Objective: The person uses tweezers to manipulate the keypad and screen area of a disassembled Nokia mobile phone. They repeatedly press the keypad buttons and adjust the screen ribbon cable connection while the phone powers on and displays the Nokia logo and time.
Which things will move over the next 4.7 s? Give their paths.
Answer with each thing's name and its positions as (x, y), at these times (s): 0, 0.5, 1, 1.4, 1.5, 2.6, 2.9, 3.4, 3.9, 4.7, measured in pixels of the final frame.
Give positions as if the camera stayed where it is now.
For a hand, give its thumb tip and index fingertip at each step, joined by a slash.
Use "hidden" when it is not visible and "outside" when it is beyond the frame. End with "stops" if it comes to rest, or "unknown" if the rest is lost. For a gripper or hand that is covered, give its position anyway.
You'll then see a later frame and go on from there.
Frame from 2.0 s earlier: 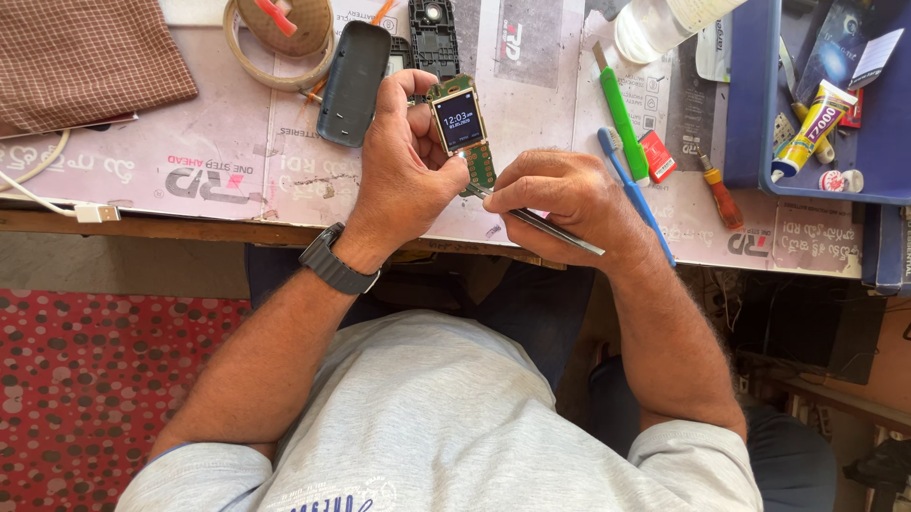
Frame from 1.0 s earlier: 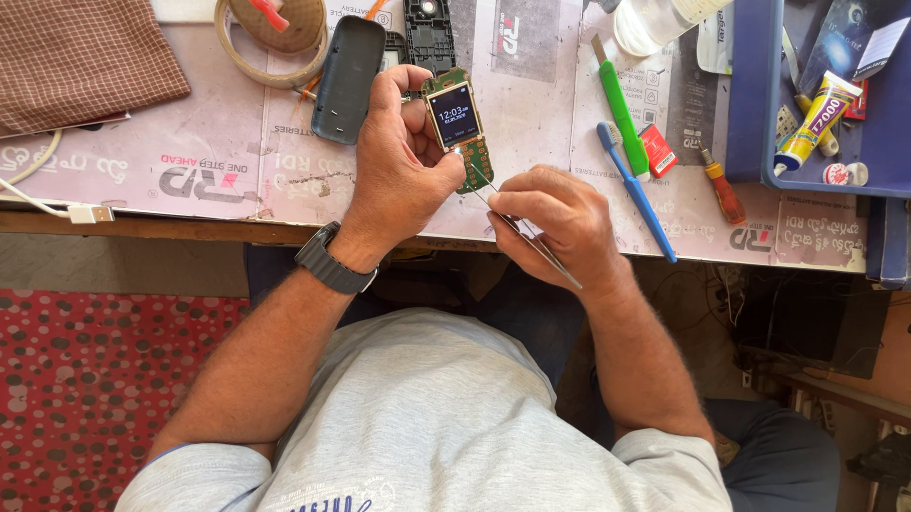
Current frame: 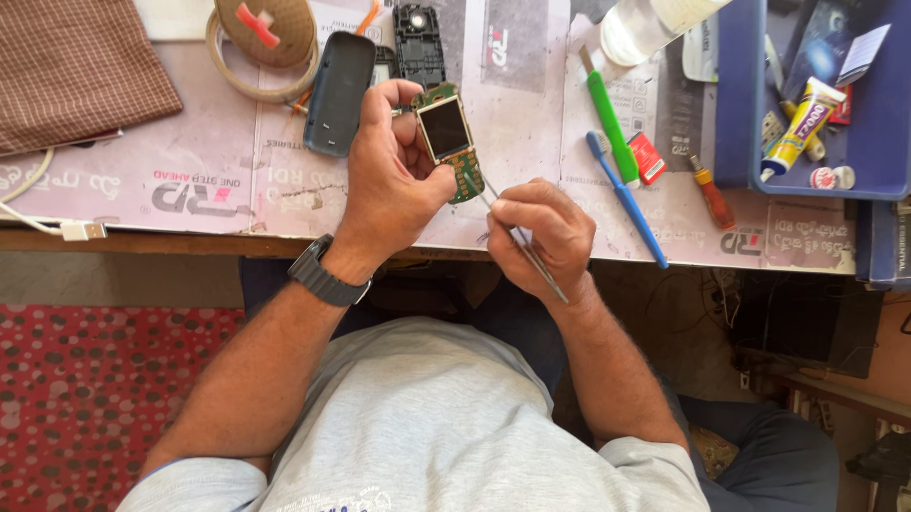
metal tweezers: (522, 242) (521, 234) (522, 232) (526, 229) (528, 225) (509, 253) (509, 253) (506, 253) (519, 246) (504, 258)
right hand: (489, 213)/(496, 207) (495, 201)/(502, 197) (493, 204)/(500, 196) (497, 201)/(501, 195) (499, 201)/(501, 193) (479, 228)/(480, 221) (480, 227)/(480, 222) (478, 231)/(478, 222) (488, 235)/(502, 221) (479, 236)/(499, 232)

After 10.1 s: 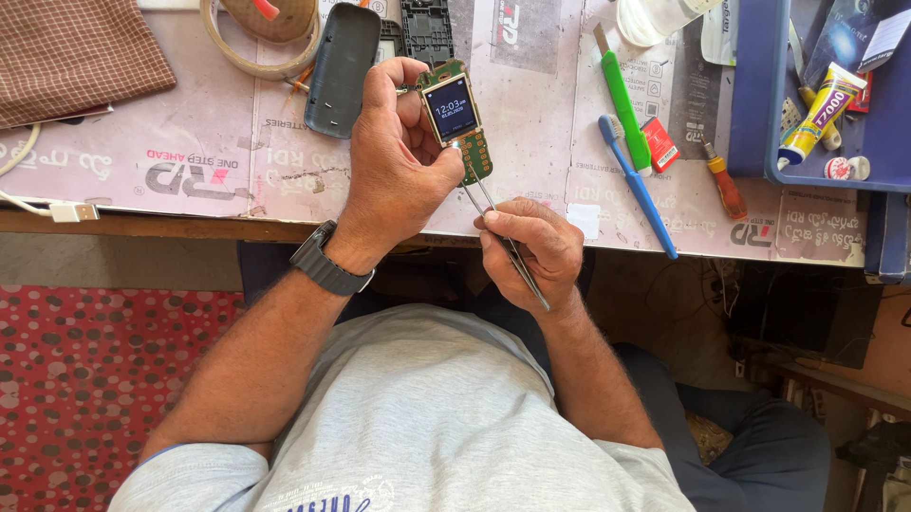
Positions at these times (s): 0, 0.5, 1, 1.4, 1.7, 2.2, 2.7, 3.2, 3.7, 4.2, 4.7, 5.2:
metal tweezers: (507, 242) (505, 242) (506, 243) (505, 243) (505, 242) (505, 242) (506, 241) (505, 240) (538, 218) (522, 224) stops
right hand: (485, 227)/(490, 217) (484, 227)/(488, 218) (485, 226)/(486, 216) (485, 226)/(486, 216) (485, 225)/(486, 215) (485, 224)/(486, 215) (486, 223)/(485, 216) (485, 223)/(485, 213) (514, 207)/(524, 192) (504, 205)/(510, 192) (500, 202)/(503, 191) (501, 201)/(503, 189)

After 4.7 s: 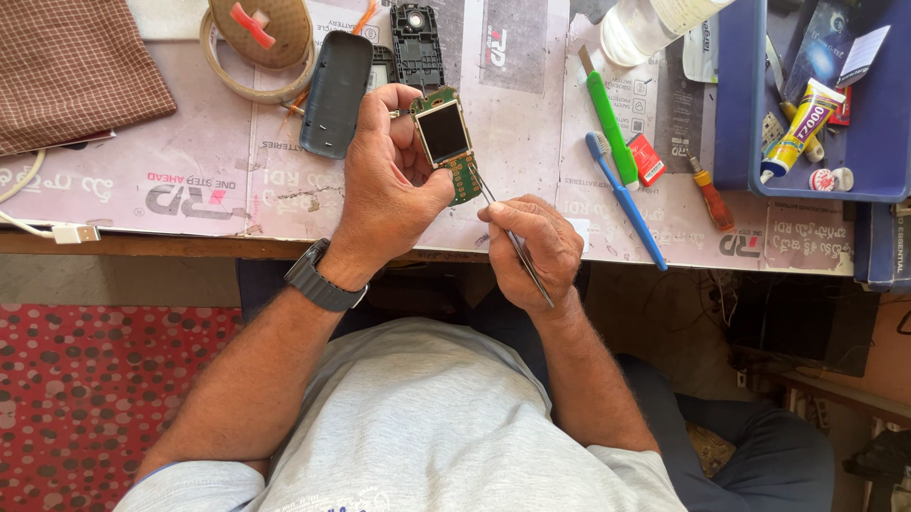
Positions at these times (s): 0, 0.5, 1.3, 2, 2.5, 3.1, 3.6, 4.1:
metal tweezers: (512, 239) (515, 237) (521, 232) (520, 234) (527, 235) stops
right hand: (493, 217)/(495, 208) (494, 216)/(495, 206) (500, 218)/(498, 207) (496, 217)/(501, 207) (502, 221)/(519, 206) stops

